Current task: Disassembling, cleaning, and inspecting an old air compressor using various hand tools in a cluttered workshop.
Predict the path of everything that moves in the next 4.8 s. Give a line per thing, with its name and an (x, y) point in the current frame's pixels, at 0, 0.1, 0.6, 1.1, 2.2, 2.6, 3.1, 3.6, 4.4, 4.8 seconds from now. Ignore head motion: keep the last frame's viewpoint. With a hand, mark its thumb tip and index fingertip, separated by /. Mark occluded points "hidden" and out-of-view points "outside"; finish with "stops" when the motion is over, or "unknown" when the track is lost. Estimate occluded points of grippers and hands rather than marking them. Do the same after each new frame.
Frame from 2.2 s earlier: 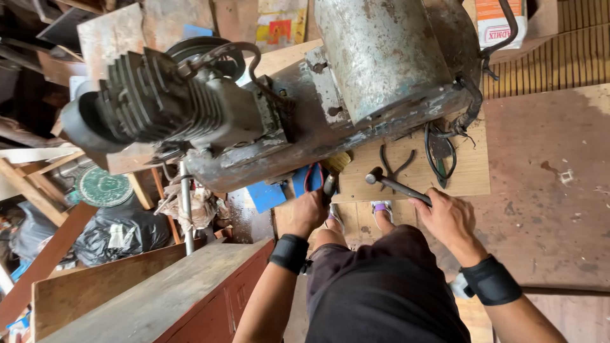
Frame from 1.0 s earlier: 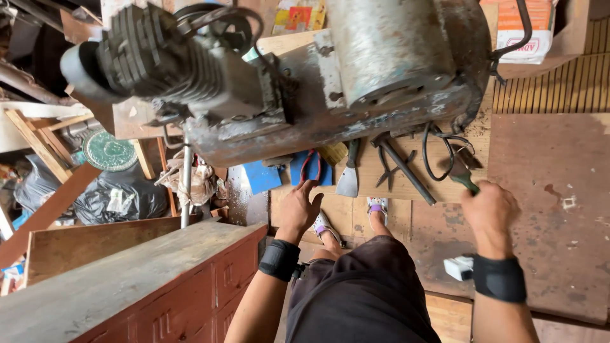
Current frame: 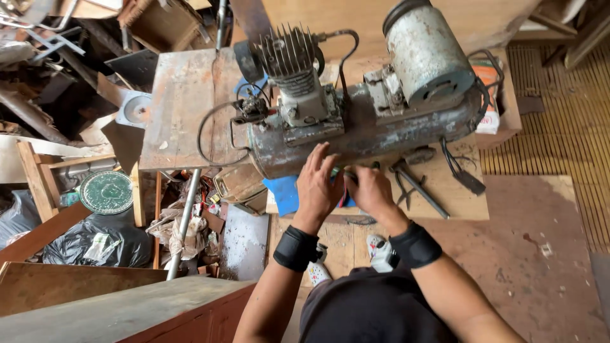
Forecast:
green-handled paintbrush: (343, 174) (355, 158) (336, 157) (404, 139) (277, 186) (389, 121) (351, 128) (294, 140) (333, 82) (314, 47)
left hand: (341, 170)/(336, 154) (331, 177)/(325, 161) (309, 184)/(303, 166) (293, 189)/(282, 167) (266, 211)/(256, 194) (259, 214)/(248, 199) (260, 215)/(250, 200) (280, 201)/(271, 184) (284, 210)/(274, 195) (287, 217)/(280, 201)
right hand: (352, 169)/(355, 166) (370, 166)/(372, 160) (341, 167)/(343, 162) (402, 152)/(404, 150) (282, 193)/(283, 184) (378, 143)/(384, 134) (365, 143)/(370, 133) (307, 153)/(310, 144) (340, 98)/(346, 87) (301, 50)/(306, 54)

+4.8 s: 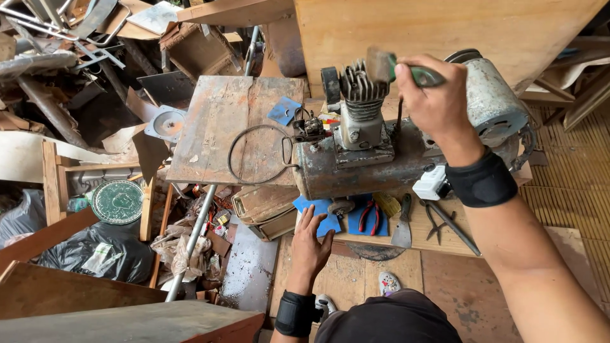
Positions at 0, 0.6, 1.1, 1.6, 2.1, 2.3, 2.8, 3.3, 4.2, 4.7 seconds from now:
green-handled paintbrush: (396, 70) (401, 95) (357, 95) (341, 95) (366, 127) (336, 136) (321, 123) (367, 165) (367, 181) (499, 170)
left hand: (331, 232)/(324, 215) (330, 230)/(321, 214) (329, 230)/(321, 214) (328, 229)/(319, 214) (333, 225)/(325, 209) (328, 230)/(321, 215) (305, 249)/(296, 236) (299, 253)/(290, 239) (315, 245)/(309, 231) (358, 224)/(354, 210)
right hand: (400, 66)/(398, 72) (403, 88)/(400, 96) (354, 111)/(355, 99) (341, 120)/(339, 105) (368, 144)/(369, 127) (337, 146)/(340, 129) (318, 144)/(320, 129) (370, 166)/(369, 161) (365, 182)/(363, 178) (497, 173)/(499, 170)

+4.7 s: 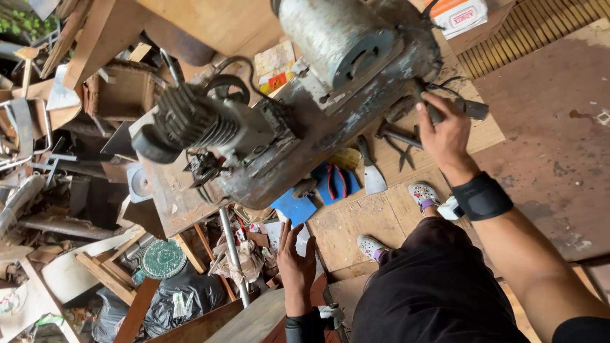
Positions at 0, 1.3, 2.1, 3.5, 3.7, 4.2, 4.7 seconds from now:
green-handled paintbrush: (423, 97) (304, 198) (299, 203) (323, 175) (396, 124) stops
left hand: (312, 238)/(302, 225) (267, 297)/(257, 286) (255, 316)/(244, 307) (277, 286)/(267, 277) (285, 276)/(275, 267) (300, 253)/(287, 242) (300, 260)/(286, 249)
right hand: (422, 104)/(424, 97) (303, 201)/(302, 198) (300, 206)/(299, 200) (330, 183)/(326, 178) (391, 126)/(390, 122) (404, 124)/(399, 128) (398, 125)/(394, 124)

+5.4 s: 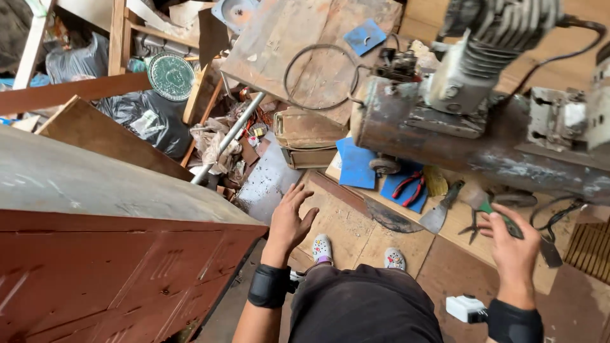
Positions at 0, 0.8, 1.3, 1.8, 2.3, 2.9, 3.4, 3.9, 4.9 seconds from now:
green-handled paintbrush: (486, 208) (362, 136) (374, 133) (364, 169) (350, 159) (343, 117) (361, 113) (349, 72) (386, 106)
left hand: (316, 210)/(310, 194) (353, 145)/(357, 119) (364, 125)/(363, 114) (314, 108)/(315, 103) (330, 102)/(329, 99) (331, 122)/(342, 109) (347, 124)/(357, 120) (351, 76)/(354, 68) (386, 107)/(392, 100)
right hand: (492, 215)/(491, 205) (365, 143)/(367, 135) (383, 149)/(385, 141) (381, 161)/(385, 167) (365, 149)/(371, 155) (345, 127)/(354, 115) (379, 160)/(393, 145) (421, 204)/(429, 200) (423, 223)/(430, 217)

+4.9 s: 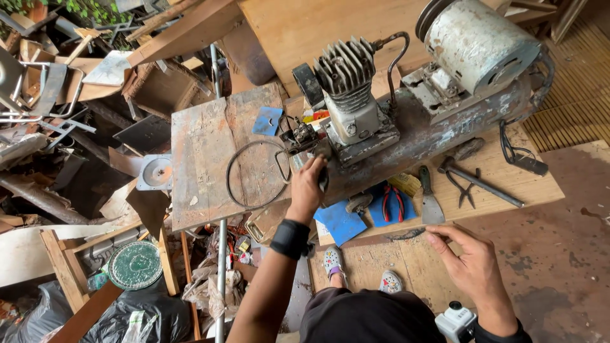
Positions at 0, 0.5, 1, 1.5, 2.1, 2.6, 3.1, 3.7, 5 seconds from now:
green-handled paintbrush: (323, 164) (323, 199) (320, 220) (311, 216) (373, 267) (403, 263) (410, 187) (411, 97) (387, 133)
left hand: (324, 165)/(324, 157) (329, 212)/(332, 199) (320, 228)/(323, 216) (311, 227)/(313, 215) (378, 281)/(380, 269) (408, 275)/(409, 263) (413, 195)/(414, 175) (419, 117)/(419, 102) (400, 159)/(401, 147)
right hand: (429, 236)/(430, 226) (451, 250)/(452, 241) (437, 278)/(442, 270) (477, 282)/(483, 275) outside outside (548, 195)/(545, 189) (546, 149)/(538, 145) (519, 133)/(514, 129)

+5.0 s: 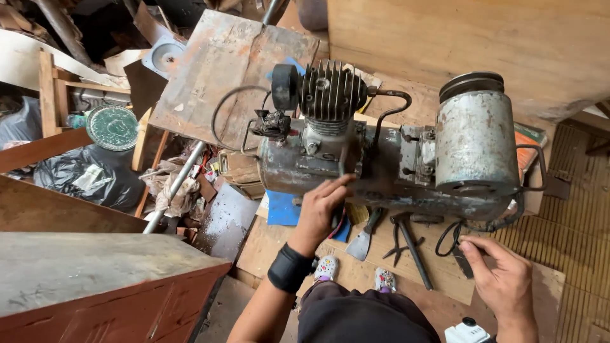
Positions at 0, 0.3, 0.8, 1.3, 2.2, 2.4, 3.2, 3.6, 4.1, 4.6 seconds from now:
green-handled paintbrush: (346, 171) (317, 183) (274, 182) (305, 212) (525, 262) (506, 200) outside outside (562, 159) (537, 129)
left hand: (342, 202)/(348, 193) (315, 208)/(320, 201) (274, 198)/(279, 190) (304, 222)/(306, 218) (521, 293)/(532, 288) (514, 221)/(521, 206) outside/(598, 286) (597, 301)/(573, 246) (521, 271)/(499, 262) (544, 268)/(521, 257)
right hand: (465, 245)/(466, 237) (461, 259)/(464, 251) (436, 282)/(439, 274) (425, 324)/(428, 318) outside outside (592, 324)/outside (609, 243)/outside (563, 167)/(551, 159) (549, 132)/(536, 128)

